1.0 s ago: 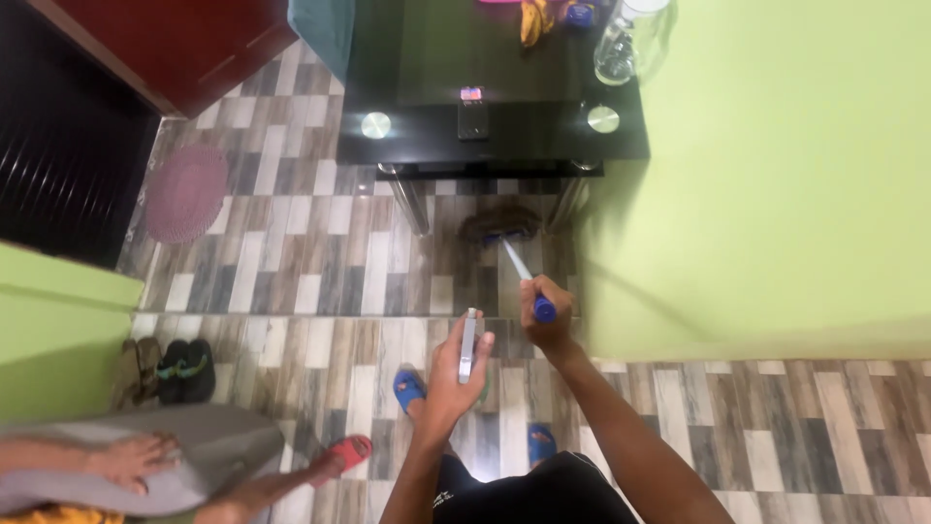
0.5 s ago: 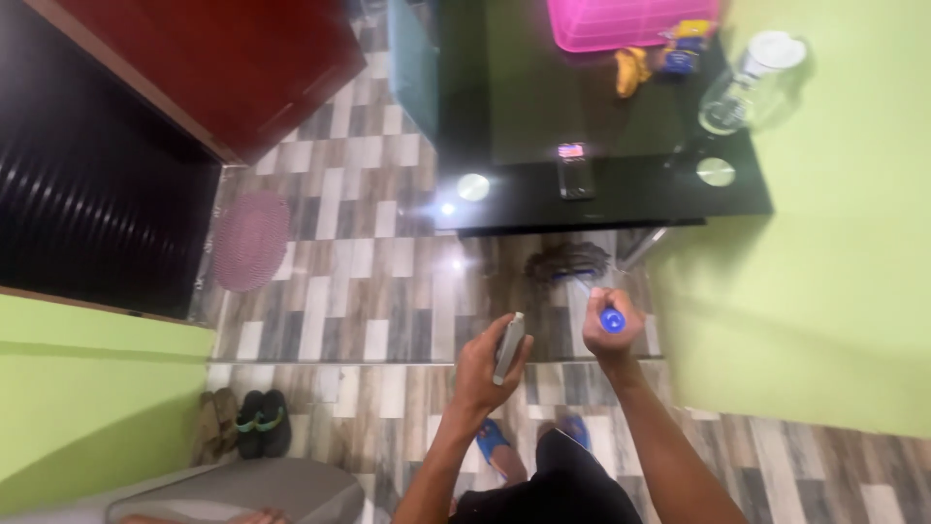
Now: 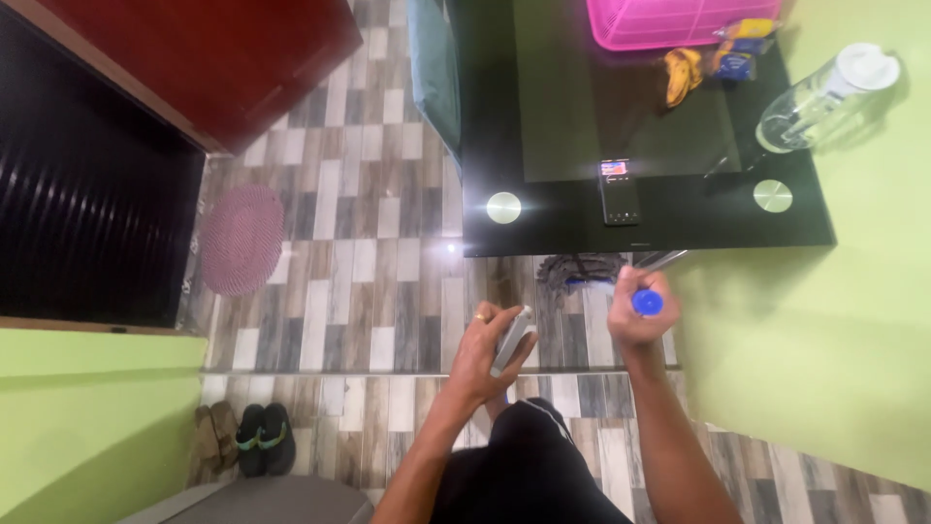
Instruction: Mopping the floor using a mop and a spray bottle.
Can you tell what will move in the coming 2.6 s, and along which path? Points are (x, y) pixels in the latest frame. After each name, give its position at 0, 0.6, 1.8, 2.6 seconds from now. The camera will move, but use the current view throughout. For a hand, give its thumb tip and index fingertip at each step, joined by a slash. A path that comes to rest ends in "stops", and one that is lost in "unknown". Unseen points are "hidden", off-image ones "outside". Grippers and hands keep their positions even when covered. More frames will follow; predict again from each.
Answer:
mop with blue-tipped handle: (608, 287) (540, 280) (346, 269) (195, 257)
green spray bottle with white trigger: (511, 345) (433, 350) (235, 282) (139, 254)
left hand: (529, 345)/(517, 313) (467, 326)/(459, 332) (246, 243)/(244, 249) (148, 213)/(152, 215)
right hand: (626, 273)/(626, 286) (569, 286)/(564, 311) (329, 257)/(334, 279) (178, 240)/(183, 263)

